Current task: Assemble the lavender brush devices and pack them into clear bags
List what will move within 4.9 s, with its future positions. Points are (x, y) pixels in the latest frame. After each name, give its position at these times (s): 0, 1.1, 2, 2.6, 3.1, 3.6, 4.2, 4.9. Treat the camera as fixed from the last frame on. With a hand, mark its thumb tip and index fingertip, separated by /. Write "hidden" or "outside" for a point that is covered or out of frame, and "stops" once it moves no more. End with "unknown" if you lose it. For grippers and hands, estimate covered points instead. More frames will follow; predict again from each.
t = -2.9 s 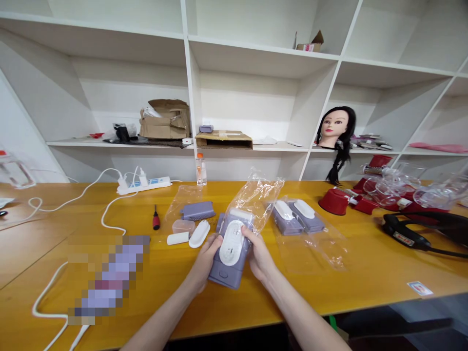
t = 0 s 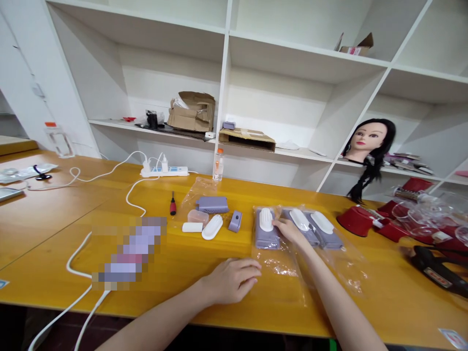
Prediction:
lavender ribbed device body: (213, 204) (213, 205) (220, 193) (203, 202) (208, 200) (215, 205) (225, 215) (225, 213)
lavender end cap: (235, 221) (235, 221) (235, 221) (235, 221) (263, 204) (263, 207) (262, 213) (263, 212)
left hand: (254, 280)/(263, 279) (195, 203)/(197, 202) (204, 204)/(202, 200) (201, 206)/(207, 203) (202, 207)/(202, 195) (210, 217)/(205, 194) (219, 228)/(215, 198) (219, 225)/(214, 197)
right hand: (273, 221)/(273, 224) (223, 229)/(226, 211) (222, 207)/(230, 187) (229, 228)/(237, 205) (259, 207)/(263, 194) unknown

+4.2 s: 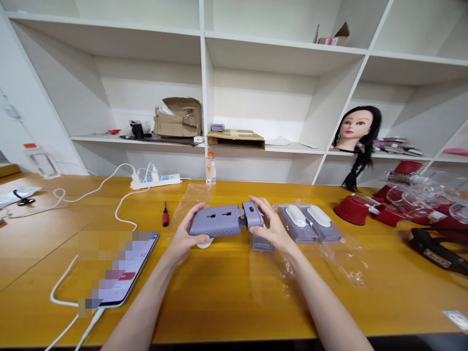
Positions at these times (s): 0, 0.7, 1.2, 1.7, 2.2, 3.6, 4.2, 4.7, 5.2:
lavender ribbed device body: (216, 220) (215, 219) (216, 221) (218, 221) (219, 223) (218, 257) stops
lavender end cap: (252, 214) (252, 214) (254, 212) (251, 215) (252, 212) (239, 224) (236, 228) (237, 230) (232, 235)
left hand: (210, 235)/(204, 204) (208, 233)/(203, 203) (209, 234)/(204, 204) (211, 235)/(205, 205) (214, 243)/(210, 211) (223, 245)/(227, 227) (221, 253)/(229, 226) (220, 254)/(228, 225) (222, 251)/(224, 221)
right hand: (250, 228)/(248, 198) (253, 224)/(250, 198) (254, 223)/(253, 196) (251, 228)/(249, 198) (251, 224)/(252, 197) (234, 231)/(234, 211) (240, 222)/(235, 213) (238, 223)/(232, 215) (236, 228)/(230, 219)

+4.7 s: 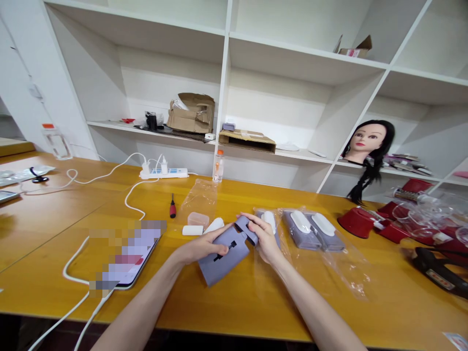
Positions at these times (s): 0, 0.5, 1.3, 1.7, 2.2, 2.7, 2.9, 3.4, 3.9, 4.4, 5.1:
lavender ribbed device body: (223, 254) (223, 255) (219, 258) (219, 244) (211, 219) (214, 223) (214, 223) (217, 226) (204, 217) (205, 220) (211, 222)
lavender end cap: (247, 229) (243, 234) (242, 234) (254, 233) (232, 240) (238, 246) (239, 246) (242, 247) (237, 244) (238, 241) (242, 241)
left hand: (228, 251)/(236, 223) (230, 248)/(232, 219) (229, 246)/(231, 222) (216, 222)/(233, 227) (213, 218)/(220, 205) (215, 228)/(224, 208) (218, 230)/(224, 208) (226, 236)/(226, 210) (211, 221)/(212, 204) (213, 225)/(216, 208) (217, 226)/(223, 212)
right hand: (248, 223)/(242, 214) (246, 227)/(239, 217) (249, 231)/(238, 218) (246, 249)/(243, 229) (245, 229)/(227, 235) (241, 251)/(238, 235) (241, 251)/(238, 235) (244, 251)/(240, 236) (226, 259)/(239, 224) (227, 259)/(240, 221) (230, 260)/(242, 220)

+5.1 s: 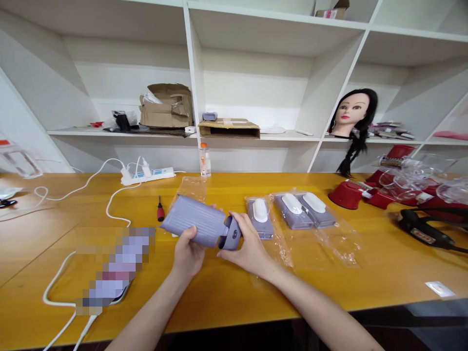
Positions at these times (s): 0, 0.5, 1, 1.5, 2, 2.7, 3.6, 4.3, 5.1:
lavender ribbed device body: (195, 220) (196, 221) (201, 222) (193, 218) (199, 221) (202, 222) (203, 225) (204, 226) (199, 223)
right hand: (220, 255)/(229, 212) (221, 255)/(228, 213) (225, 253)/(232, 213) (224, 251)/(230, 211) (225, 251)/(231, 211) (227, 253)/(232, 214) (220, 253)/(229, 211) (219, 257)/(228, 211) (238, 248)/(230, 244)

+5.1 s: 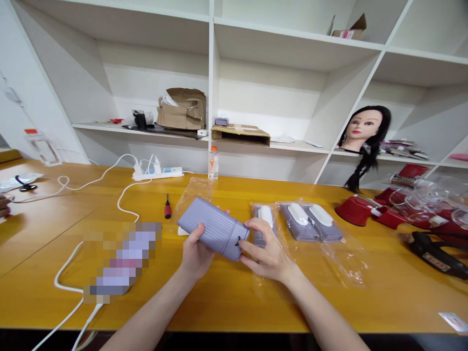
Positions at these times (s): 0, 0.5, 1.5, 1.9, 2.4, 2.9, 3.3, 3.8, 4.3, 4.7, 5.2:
lavender ribbed device body: (207, 224) (209, 226) (204, 222) (204, 228) (204, 228) (205, 232) (206, 236) (203, 224) (213, 234) (215, 232) (217, 231)
lavender end cap: (236, 241) (237, 245) (235, 239) (233, 243) (231, 244) (233, 248) (235, 251) (231, 243) (230, 266) (228, 263) (229, 267)
left hand: (205, 220)/(214, 208) (205, 220)/(216, 210) (206, 220)/(212, 208) (202, 221)/(213, 214) (205, 224)/(217, 216) (209, 231)/(218, 220) (209, 234)/(217, 220) (209, 227)/(214, 210) (214, 240)/(226, 218) (216, 231)/(228, 216) (215, 224)/(230, 219)
right hand: (244, 253)/(237, 248) (243, 253)/(240, 249) (229, 266)/(242, 213) (225, 265)/(234, 224) (221, 264)/(232, 229) (221, 265)/(236, 229) (222, 270)/(237, 229) (226, 257)/(234, 226) (228, 275)/(227, 261) (224, 274)/(225, 260) (223, 279)/(221, 261)

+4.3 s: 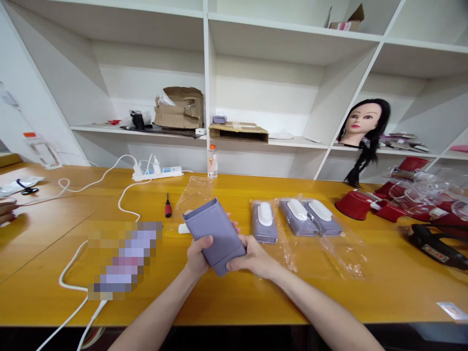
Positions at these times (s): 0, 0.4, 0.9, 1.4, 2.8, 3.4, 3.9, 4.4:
lavender ribbed device body: (211, 231) (214, 229) (216, 228) (215, 229) (207, 222) (214, 228) (139, 211) (176, 209)
lavender end cap: (229, 261) (227, 259) (228, 263) (226, 261) (224, 247) (229, 260) (178, 218) (200, 229)
left hand: (212, 237)/(225, 215) (215, 227)/(226, 213) (213, 221)/(229, 216) (217, 227)/(226, 215) (207, 229)/(214, 207) (217, 235)/(225, 213) (154, 208)/(149, 195) (179, 206)/(183, 197)
right hand: (227, 270)/(227, 257) (224, 269)/(224, 256) (222, 274)/(220, 257) (223, 271)/(220, 254) (219, 268)/(227, 223) (224, 260)/(225, 232) (219, 234)/(217, 221) (203, 240)/(212, 216)

